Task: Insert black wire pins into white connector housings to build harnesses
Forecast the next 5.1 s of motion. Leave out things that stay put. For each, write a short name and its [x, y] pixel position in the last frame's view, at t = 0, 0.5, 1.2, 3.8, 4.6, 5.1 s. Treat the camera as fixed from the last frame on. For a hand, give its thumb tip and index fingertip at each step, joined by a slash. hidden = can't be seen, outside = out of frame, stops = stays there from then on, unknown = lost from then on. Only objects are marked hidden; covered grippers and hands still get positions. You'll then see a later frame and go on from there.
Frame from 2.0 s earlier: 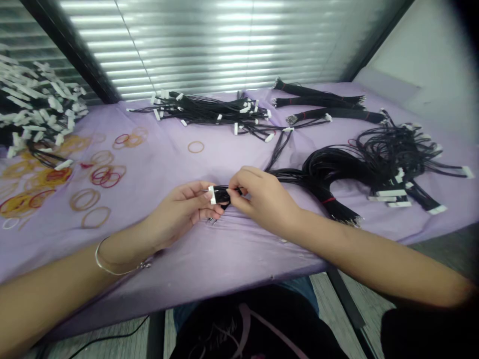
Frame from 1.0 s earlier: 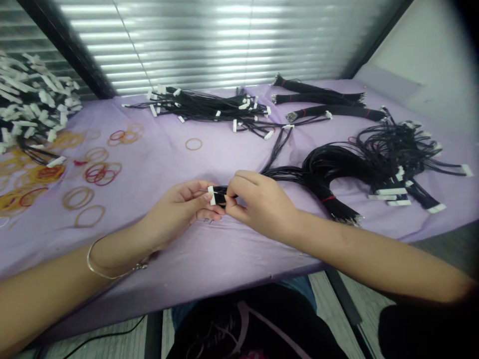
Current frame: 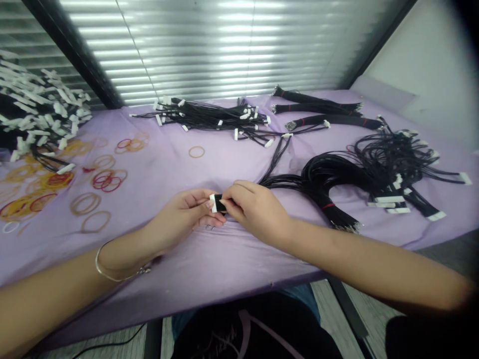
black wire harness with white connectors: [263, 179] [262, 178] [255, 187] [451, 207] hidden hidden
black wire harness with white connectors: hidden hidden hidden hidden [254, 133] [239, 168]
left hand: [223, 204]/[224, 205] [209, 203]/[216, 181] [228, 245]/[239, 221] [225, 249]/[242, 214] [224, 249]/[241, 243] [200, 178]/[203, 173]
right hand: [226, 199]/[227, 204] [225, 199]/[217, 195] [286, 163]/[273, 163] unknown

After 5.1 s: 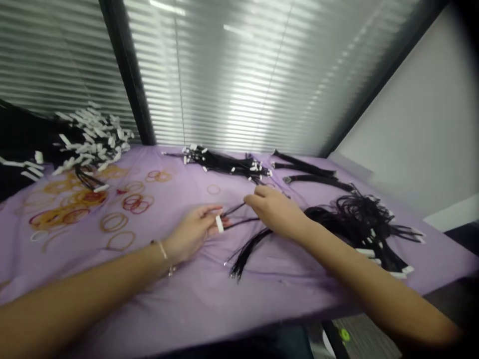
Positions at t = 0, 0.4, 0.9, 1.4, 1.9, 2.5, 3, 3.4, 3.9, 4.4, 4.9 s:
black wire harness with white connectors: [253, 207] [253, 217] [260, 214] [271, 216] [266, 218] [262, 223] [262, 222] [263, 223] [263, 225] stops
loose black wires with metal pins: [262, 234] [262, 234] [272, 228] [274, 224] [271, 226] [269, 234] [267, 239] [266, 241] [265, 240] [267, 237] [265, 230]
left hand: [222, 211]/[223, 208] [226, 212]/[230, 215] [226, 214]/[230, 209] [241, 223]/[239, 228] [241, 235]/[237, 232] [242, 243]/[237, 239] [243, 243]/[237, 238] [241, 243]/[238, 238] [239, 246]/[241, 239] stops
right hand: [255, 204]/[249, 209] [255, 227]/[249, 225] [247, 261]/[251, 263] [250, 241]/[249, 244] [253, 229]/[252, 235] [253, 237]/[257, 246] [252, 243]/[255, 250] [252, 243]/[254, 249] [249, 244]/[252, 251] [244, 244]/[245, 252] [250, 237]/[240, 237]

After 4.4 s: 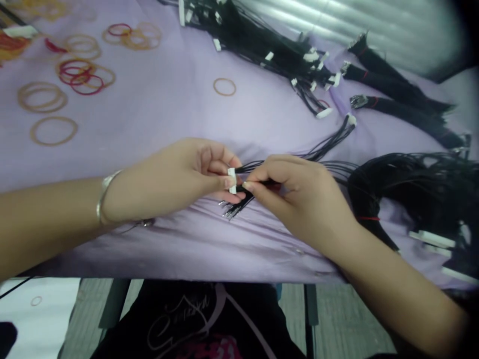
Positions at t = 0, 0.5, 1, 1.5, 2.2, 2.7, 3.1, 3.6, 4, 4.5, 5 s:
black wire harness with white connectors: [296, 163] [293, 163] [295, 167] [297, 166] [295, 153] [297, 157] [300, 160] [302, 160] [300, 161] stops
loose black wires with metal pins: [288, 179] [289, 172] [292, 177] [289, 179] [291, 176] [295, 171] [300, 170] [304, 173] [302, 175] stops
left hand: [243, 181]/[246, 177] [239, 185]/[246, 180] [239, 186]/[244, 181] [240, 191]/[248, 184] [240, 175]/[243, 159] [242, 175]/[246, 170] [241, 180]/[247, 183] [241, 181]/[246, 180] [242, 180]/[244, 178] [239, 179]/[242, 175] [238, 180]/[242, 175]
right hand: [250, 183]/[249, 193] [266, 175]/[247, 172] [260, 183]/[250, 168] [250, 184]/[245, 177] [252, 192]/[250, 194] [268, 182]/[263, 182] [270, 176]/[268, 183] [274, 180]/[275, 189] [272, 179]/[276, 191] [269, 187]/[272, 196] [270, 180]/[273, 190]

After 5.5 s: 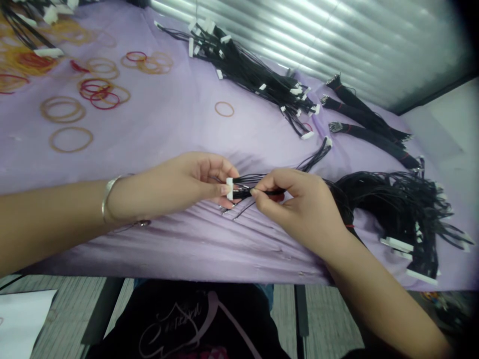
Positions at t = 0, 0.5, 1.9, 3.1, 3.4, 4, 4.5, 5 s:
black wire harness with white connectors: [284, 177] [285, 177] [286, 179] [288, 178] [289, 178] [295, 174] [295, 174] [287, 164]
loose black wires with metal pins: [283, 190] [283, 191] [283, 190] [287, 187] [286, 188] [294, 183] [295, 182] [287, 179]
left hand: [236, 192]/[240, 187] [237, 193]/[240, 190] [237, 195]/[240, 194] [235, 191]/[242, 186] [237, 197]/[242, 191] [238, 196]/[244, 191] [240, 191]/[243, 187] [234, 166]/[235, 160]
right hand: [258, 194]/[259, 201] [257, 194]/[257, 200] [246, 196]/[246, 203] [250, 192]/[248, 197] [243, 193]/[242, 196] [242, 191]/[237, 197] [245, 185]/[244, 185] [239, 198]/[232, 193]

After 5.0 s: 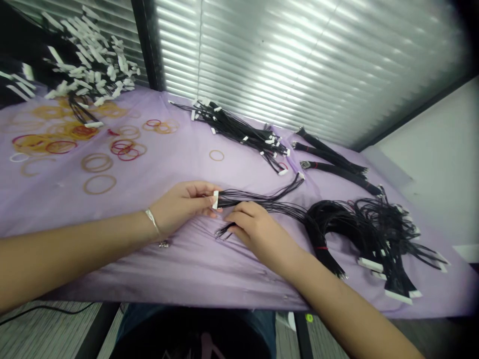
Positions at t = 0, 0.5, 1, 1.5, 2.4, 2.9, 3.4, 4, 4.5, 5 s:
left hand: [222, 200]/[224, 195] [223, 207]/[225, 200] [226, 216]/[231, 211] stops
right hand: [229, 226]/[223, 222] [237, 221]/[238, 224] [239, 219]/[239, 224] [239, 217]/[239, 224] [238, 219]/[237, 225] [236, 215]/[234, 223] [235, 215]/[236, 222] [237, 217]/[237, 225] [242, 209]/[243, 215] [237, 216]/[239, 222]

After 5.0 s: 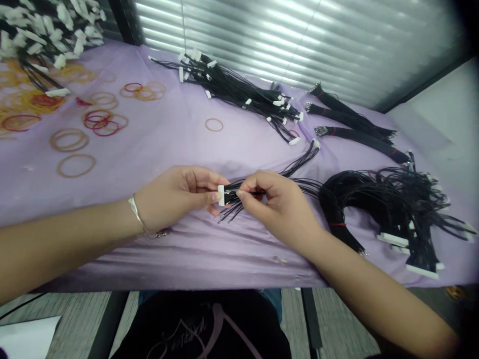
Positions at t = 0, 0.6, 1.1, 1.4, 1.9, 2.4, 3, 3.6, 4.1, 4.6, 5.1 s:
loose black wires with metal pins: [271, 191] [272, 191] [268, 191] [269, 191] [273, 184] [273, 184] [278, 183] [276, 183] [274, 192] [273, 193] [271, 197]
left hand: [225, 198]/[235, 193] [227, 198]/[235, 193] [226, 200]/[235, 193] [228, 198]/[236, 190] [227, 187]/[232, 178] [224, 186]/[228, 177] [226, 200]/[232, 178] [225, 186]/[224, 172] [219, 170]/[217, 174] [226, 186]/[226, 187] [225, 198]/[228, 191]
right hand: [241, 194]/[244, 202] [241, 195]/[244, 202] [236, 193]/[236, 203] [233, 193]/[233, 203] [241, 186]/[236, 185] [233, 204]/[223, 197] [243, 185]/[236, 189] [236, 194]/[227, 190] [234, 203]/[221, 200] [235, 195]/[233, 196] [230, 200]/[224, 202]

